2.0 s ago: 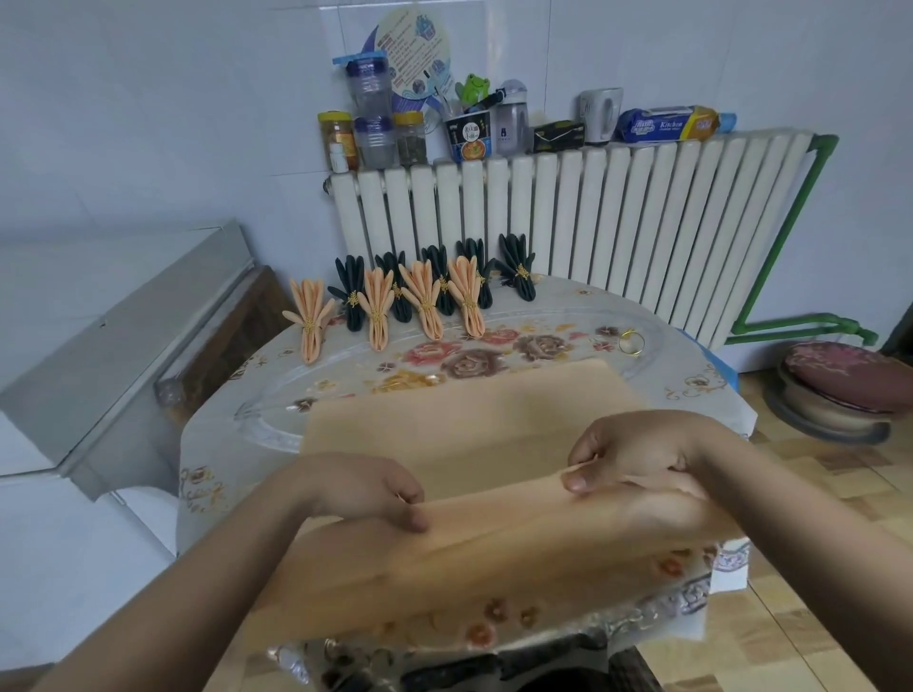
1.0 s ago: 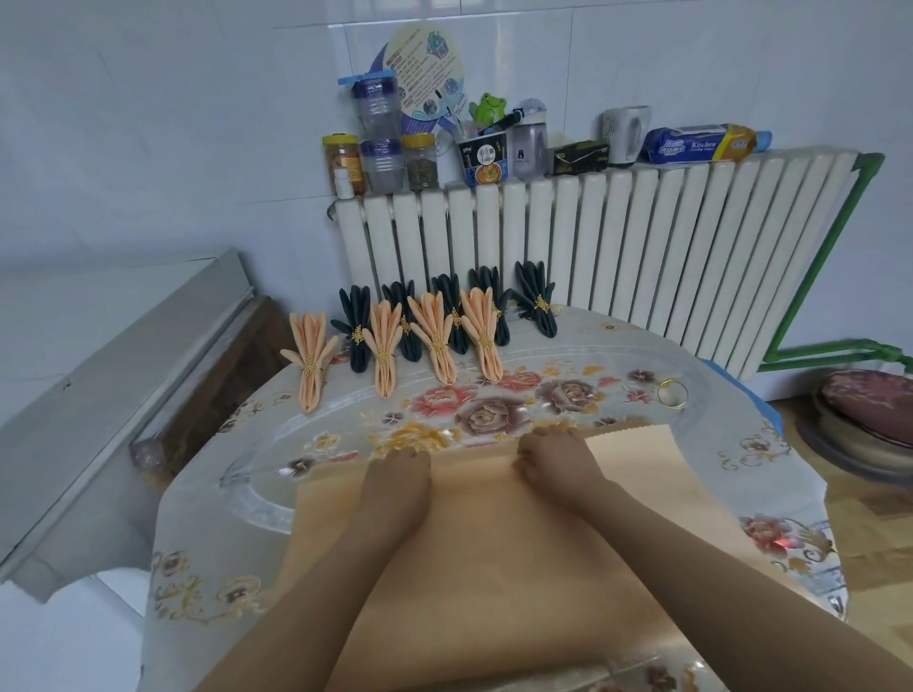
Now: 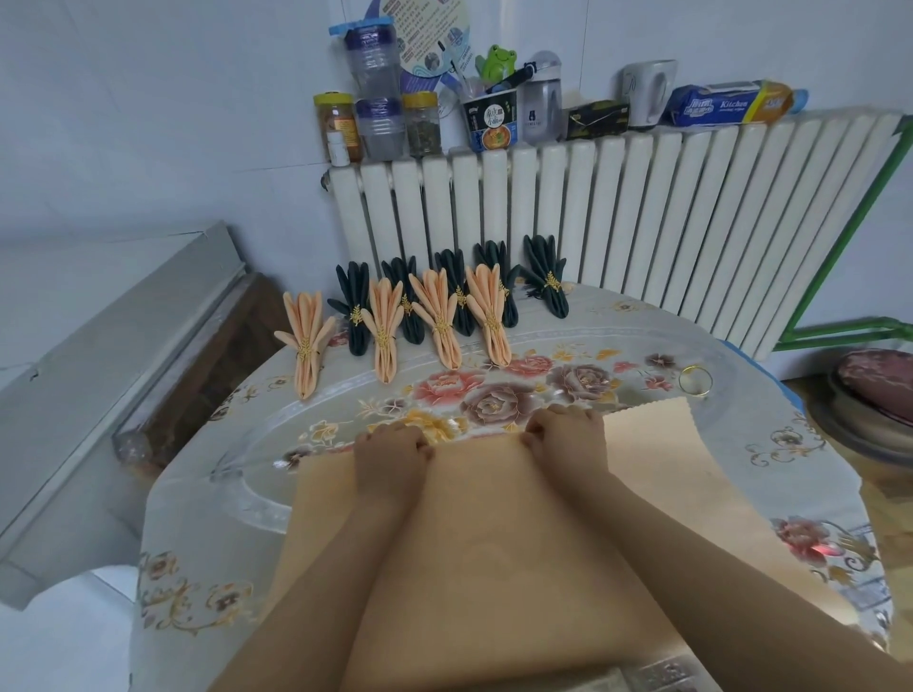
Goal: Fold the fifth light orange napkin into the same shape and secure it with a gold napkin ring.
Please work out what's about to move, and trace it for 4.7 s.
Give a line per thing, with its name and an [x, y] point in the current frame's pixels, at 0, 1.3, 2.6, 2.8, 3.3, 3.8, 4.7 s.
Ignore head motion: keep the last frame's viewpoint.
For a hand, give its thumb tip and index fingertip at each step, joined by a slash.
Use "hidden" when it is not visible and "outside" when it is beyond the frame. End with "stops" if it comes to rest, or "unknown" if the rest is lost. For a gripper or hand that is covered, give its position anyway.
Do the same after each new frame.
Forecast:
light orange cloth napkin: [514, 542] [520, 539] [572, 548] [557, 548] [552, 542] [553, 551] [531, 567]
left hand: [423, 431]/[424, 437] [366, 498]/[384, 454] [447, 600]/[437, 530] [443, 602]/[433, 531] [506, 484]/[498, 442] [508, 488]/[500, 445] [520, 478]/[506, 428]
right hand: [530, 424]/[530, 424] [457, 515]/[443, 481] [494, 573]/[477, 538] [509, 646]/[492, 578] [530, 669]/[507, 594] [609, 437]/[607, 415] [563, 578]/[554, 570]

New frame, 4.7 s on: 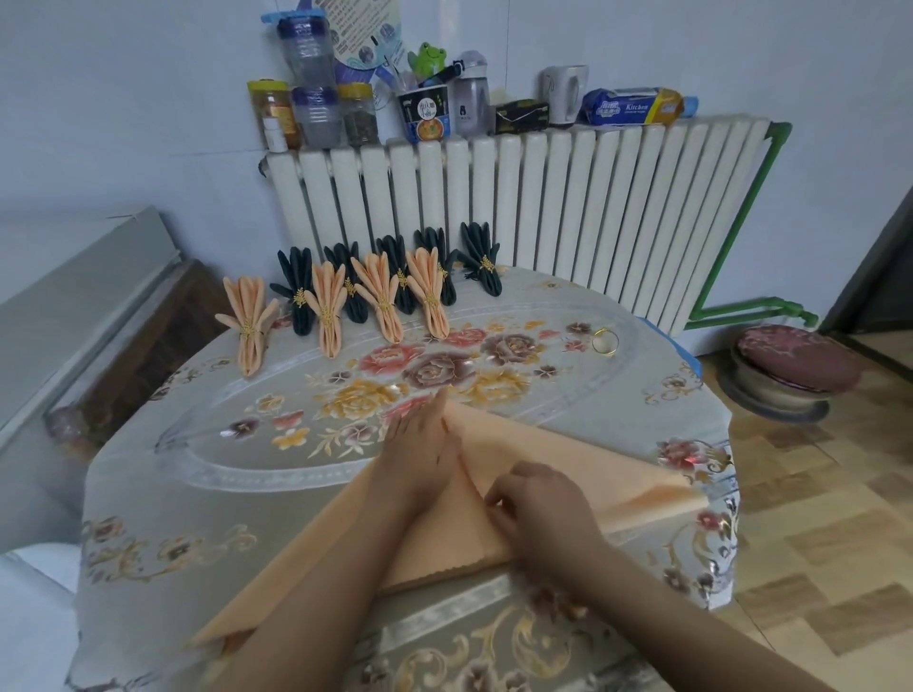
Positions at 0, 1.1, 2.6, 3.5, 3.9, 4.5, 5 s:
light orange cloth napkin: [464, 497] [469, 503] [463, 502] [453, 506] [461, 492] [491, 473] [491, 475]
left hand: [454, 424]/[442, 385] [456, 428]/[444, 389] [445, 437]/[435, 394] [451, 526]/[436, 521] [377, 539]/[389, 538] [427, 422]/[434, 385] [407, 408]/[419, 399]
right hand: [489, 498]/[483, 495] [509, 508]/[504, 514] [494, 561]/[485, 559] [465, 567]/[477, 578] [458, 561]/[472, 566] [463, 534]/[458, 531] [456, 566]/[455, 562]

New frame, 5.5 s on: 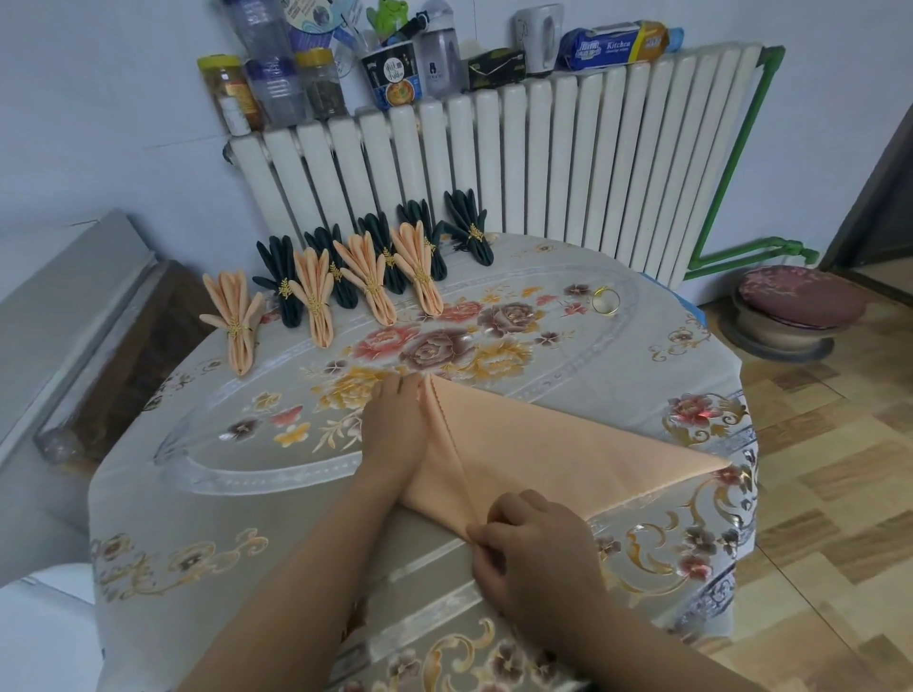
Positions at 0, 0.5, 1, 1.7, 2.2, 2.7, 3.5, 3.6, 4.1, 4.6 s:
light orange cloth napkin: [499, 452] [501, 453] [483, 451] [468, 446] [458, 446] [451, 446] [466, 445] [437, 487] [456, 512] [451, 515]
left hand: [411, 394]/[418, 371] [440, 401]/[446, 390] [486, 547]/[481, 545] [522, 503]/[502, 506] [501, 488]/[484, 479] [472, 492]/[493, 490] [492, 495]/[488, 498] [506, 508]/[500, 502] [473, 502]/[456, 445] [431, 516]/[441, 493]
right hand: [477, 546]/[482, 549] [487, 575]/[482, 558] [553, 543]/[537, 530] [592, 384]/[579, 388] [448, 380]/[442, 374] [439, 378]/[444, 371] [506, 550]/[508, 548] [545, 545]/[540, 538] [538, 532]/[496, 504] [522, 537]/[513, 527]

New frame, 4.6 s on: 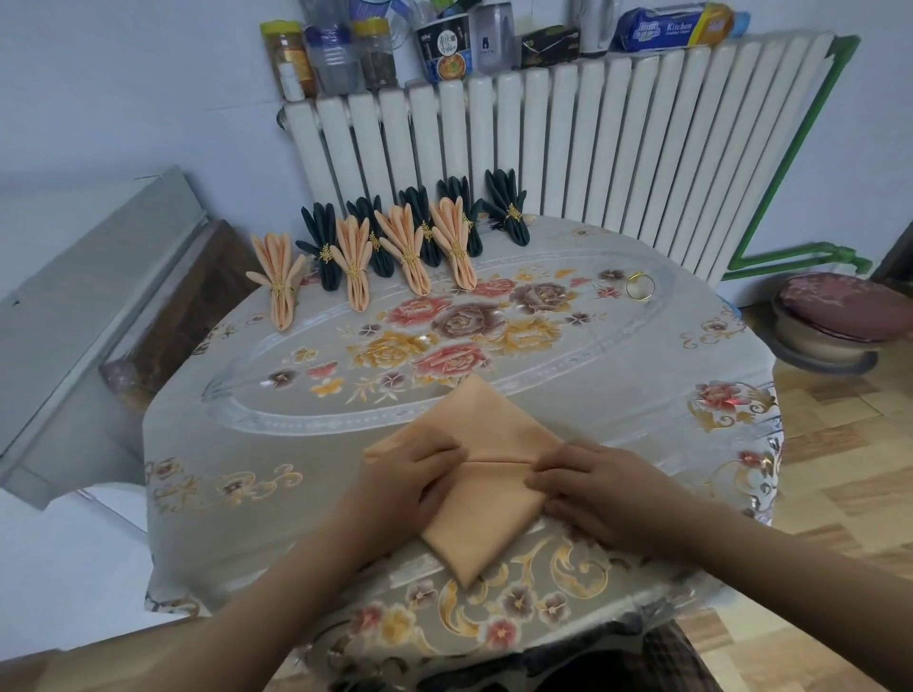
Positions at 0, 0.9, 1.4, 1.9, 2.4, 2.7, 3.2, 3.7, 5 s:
light orange cloth napkin: [474, 468] [473, 448] [466, 463] [474, 462] [479, 469] [475, 470] [473, 480] [475, 479] [447, 449]
left hand: [455, 467]/[465, 449] [454, 459]/[428, 486] [476, 427]/[483, 421] [513, 418]/[512, 410] [496, 452]/[513, 422] [493, 465]/[499, 446] [500, 470]/[495, 446] [496, 465]/[476, 450] [448, 460]/[437, 406]
right hand: [542, 492]/[532, 486] [526, 465]/[526, 462] [525, 459]/[510, 453] [531, 457]/[509, 445] [530, 471]/[534, 459] [552, 476]/[535, 466] [539, 458]/[533, 453] [549, 453]/[545, 448] [519, 438]/[500, 438]

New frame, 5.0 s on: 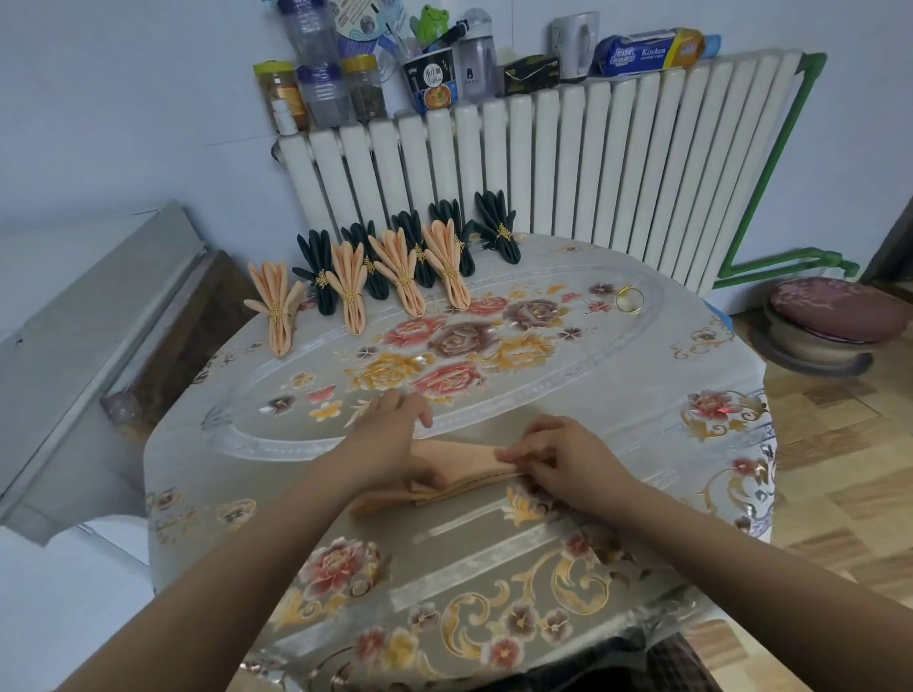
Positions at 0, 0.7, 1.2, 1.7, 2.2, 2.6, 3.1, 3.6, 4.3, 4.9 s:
light orange cloth napkin: [445, 468] [449, 444] [459, 424] [500, 319] [517, 307] [497, 311] [496, 362] [483, 389] [502, 421] [505, 274]
gold napkin ring: [629, 300] [629, 300] [629, 300] [619, 299] [609, 298] [602, 298] [541, 359] [519, 415] [511, 437] [508, 273]
left hand: [446, 480]/[434, 426] [471, 435]/[476, 424] [480, 423]/[476, 422] [518, 315]/[508, 315] [535, 300]/[527, 298] [511, 309]/[509, 308] [524, 374]/[529, 367] [506, 417]/[518, 411] [477, 412]/[484, 412] [481, 272]/[487, 277]
right hand: [516, 454]/[497, 454] [508, 444]/[507, 438] [516, 435]/[517, 430] [613, 313]/[625, 284] [615, 294]/[633, 299] [584, 317]/[590, 289] [525, 390]/[519, 347] [500, 430]/[516, 412] [512, 406]/[517, 420] [519, 268]/[519, 274]

